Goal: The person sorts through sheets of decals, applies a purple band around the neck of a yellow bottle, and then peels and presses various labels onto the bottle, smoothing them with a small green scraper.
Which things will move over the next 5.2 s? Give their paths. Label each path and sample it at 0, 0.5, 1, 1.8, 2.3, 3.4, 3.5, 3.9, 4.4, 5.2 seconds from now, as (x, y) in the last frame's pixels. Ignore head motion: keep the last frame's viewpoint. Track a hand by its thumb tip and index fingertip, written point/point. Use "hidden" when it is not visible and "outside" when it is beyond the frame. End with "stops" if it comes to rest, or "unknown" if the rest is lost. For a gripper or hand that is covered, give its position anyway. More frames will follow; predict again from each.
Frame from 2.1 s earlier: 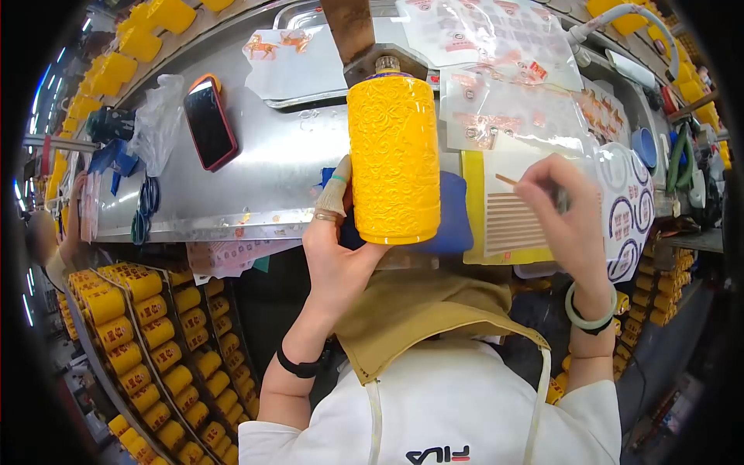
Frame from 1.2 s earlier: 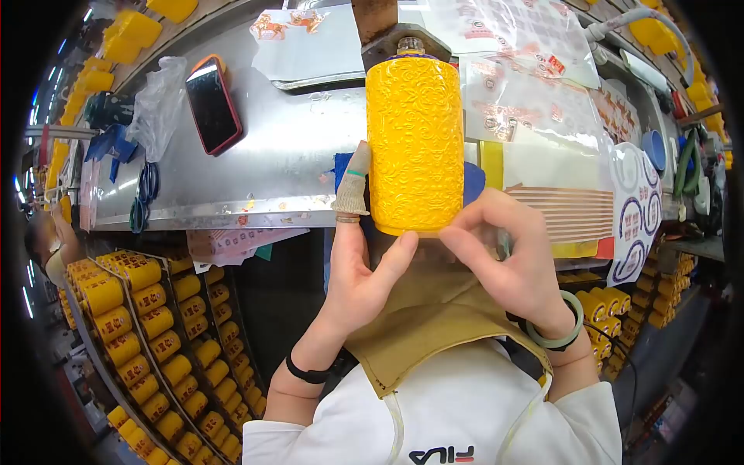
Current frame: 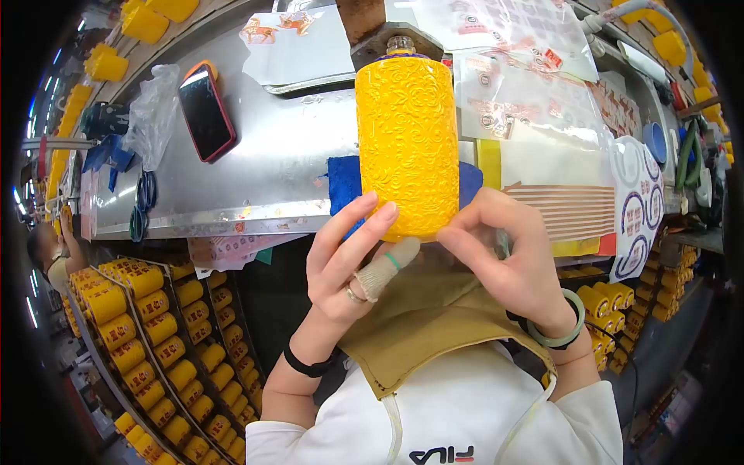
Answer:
small green and black scraper: (502, 241) (513, 236) (515, 234) (512, 235) (516, 235) (516, 234) (515, 234) (515, 234) (514, 235) (508, 233)
left hand: (397, 242)/(412, 237) (388, 234)/(394, 223) (389, 233)/(395, 223) (406, 233)/(415, 224) (404, 235)/(419, 230) (395, 232)/(414, 232) (403, 233)/(418, 231) (388, 234)/(406, 233) (389, 234)/(402, 233) (399, 241)/(409, 233)
right hand: (449, 239)/(456, 239) (464, 236)/(466, 233) (464, 234)/(466, 231) (465, 233)/(467, 231) (470, 235)/(471, 231) (469, 232)/(471, 230) (466, 231)/(469, 229) (467, 232)/(471, 228) (465, 232)/(470, 230) (457, 235)/(467, 234)

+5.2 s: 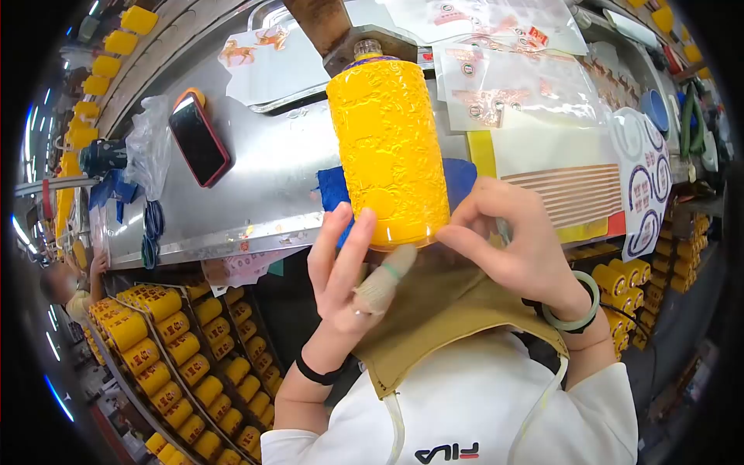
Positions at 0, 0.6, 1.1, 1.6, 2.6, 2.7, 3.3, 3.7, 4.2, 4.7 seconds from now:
thin gold decal strip: (416, 245) (416, 244) (412, 245) (412, 245) hidden hidden (400, 251) stops
small green and black scraper: (502, 230) (500, 228) (491, 225) (486, 226) (536, 207) (544, 197) hidden hidden hidden hidden
left hand: (392, 248)/(399, 240) (397, 244)/(404, 240) (387, 239)/(383, 234) (386, 245)/(397, 246) (423, 241)/(433, 234) (434, 244)/(446, 229) (385, 181)/(347, 102) (376, 167)/(349, 102) (362, 164)/(346, 105) (358, 158)/(346, 103)
right hand: (449, 237)/(459, 234) (450, 233)/(461, 230) (436, 236)/(449, 215) (435, 238)/(446, 224) (495, 188)/(489, 175) (502, 187)/(494, 171) (600, 52)/(591, 47) (556, 43)/(544, 33) (538, 36)/(547, 29) (542, 40)/(548, 35)

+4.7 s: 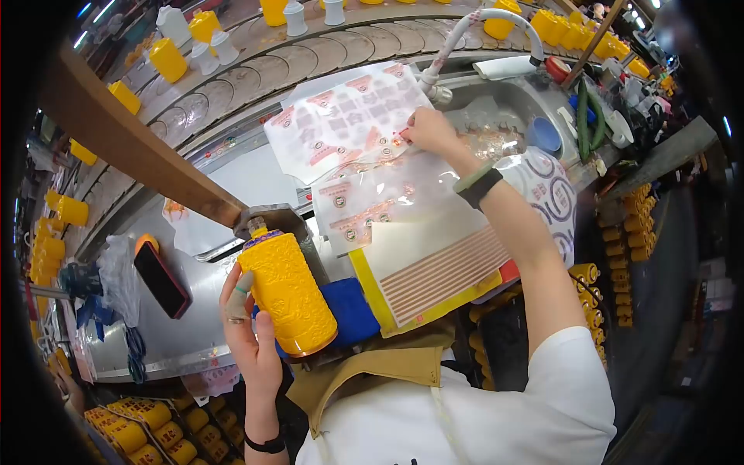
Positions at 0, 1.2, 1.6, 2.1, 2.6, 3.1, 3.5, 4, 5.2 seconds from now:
red Chinese-character decal: (402, 137) (436, 125) (306, 243) (281, 261) (277, 287) (275, 288) (275, 295) (290, 305) (278, 300)
small green and black scraper: hidden hidden (355, 234) (326, 251) (321, 264) (317, 275) stops
left hand: (259, 311)/(247, 274) (236, 305)/(217, 260) (275, 259)/(250, 215) (260, 278)/(213, 221) (244, 283)/(236, 243) (247, 295)/(246, 258) (246, 295)/(255, 276) (227, 299)/(224, 269) (316, 342)/(249, 287)
right hand: (405, 137)/(412, 128) (433, 125)/(436, 123) (302, 250)/(313, 243) (287, 265)/(281, 253) (282, 280)/(275, 270) (280, 293)/(275, 283) (283, 298)/(274, 292) (283, 283)/(280, 277) (277, 285)/(277, 277)

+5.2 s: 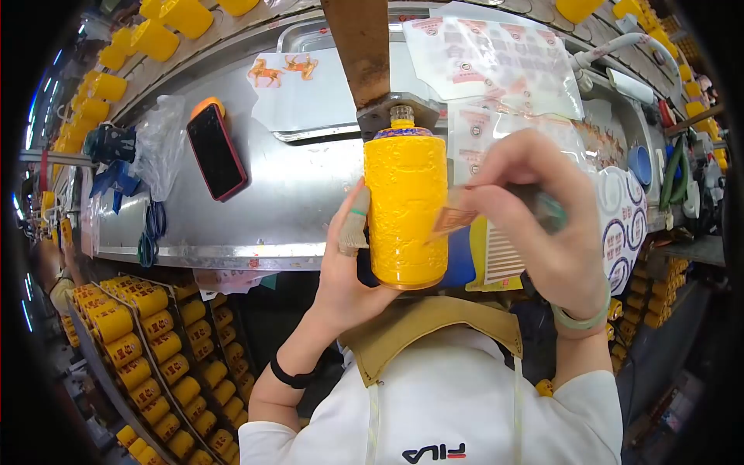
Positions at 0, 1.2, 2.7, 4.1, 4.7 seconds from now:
red Chinese-character decal: (453, 217) (413, 201) stops
small green and black scraper: (544, 209) (480, 150) (477, 189) (475, 189) (472, 156)
left hand: (418, 276)/(367, 186) (412, 208)/(383, 151) (394, 181)/(371, 139) (396, 180)/(369, 136) unknown
right hand: (477, 198)/(480, 188) (427, 146)/(432, 129) (427, 185)/(436, 140) (427, 184)/(438, 139) (417, 156)/(430, 134)

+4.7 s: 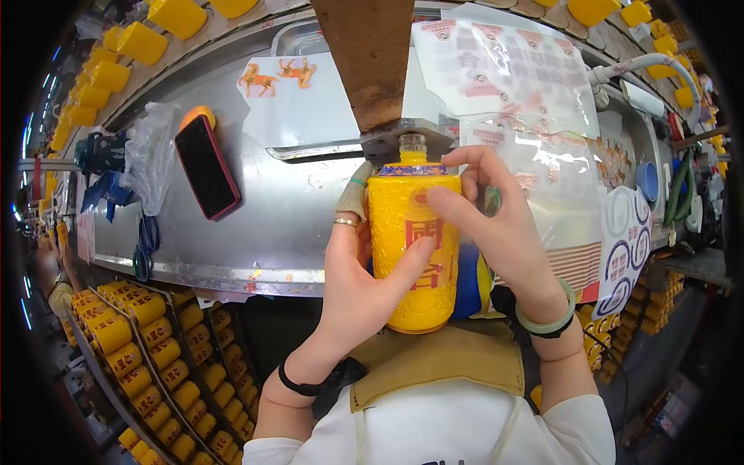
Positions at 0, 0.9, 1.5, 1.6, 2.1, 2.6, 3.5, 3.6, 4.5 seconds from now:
small green and black scraper: (492, 200) (424, 198) (494, 191) (496, 207) (486, 213) (484, 226) (481, 249) stops
right hand: (430, 199)/(445, 169) (459, 180)/(435, 144) (476, 178)/(469, 143) (451, 208)/(455, 165) (434, 225)/(444, 170) (435, 235)/(448, 173) (433, 273)/(456, 186) (433, 273)/(456, 186) (437, 269)/(459, 186)

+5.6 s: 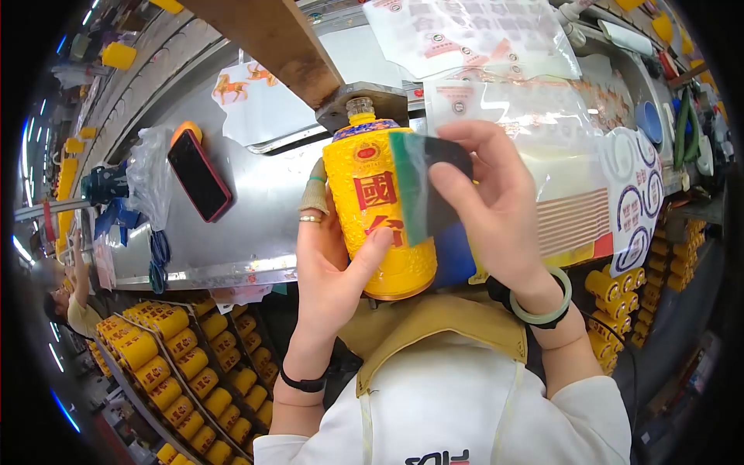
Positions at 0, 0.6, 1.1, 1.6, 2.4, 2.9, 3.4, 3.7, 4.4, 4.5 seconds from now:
thin gold decal strip: (402, 296) (396, 297) (391, 299) (386, 300) (385, 299) (392, 298) (398, 297) (401, 297) (392, 298) (390, 299)
small green and black scraper: (428, 186) (457, 153) (387, 200) (412, 172) (441, 201) (375, 279) (394, 301) (444, 175) (471, 158) (467, 159)
left hand: (389, 230)/(336, 160) (362, 224)/(333, 164) (351, 219)/(330, 165) (369, 232)/(332, 163) (370, 234)/(340, 172) (277, 216)/(335, 171) (289, 226)/(334, 179) (374, 230)/(346, 173) (342, 234)/(313, 168) (381, 263)/(352, 176)
right hand: (439, 173)/(441, 136) (461, 151)/(458, 113) (436, 186)/(397, 172) (439, 169)/(407, 139) (391, 226)/(419, 181) (390, 301)/(364, 301) (420, 288)/(406, 296) (453, 160)/(464, 118) (465, 151)/(473, 121) (470, 149)/(478, 118)

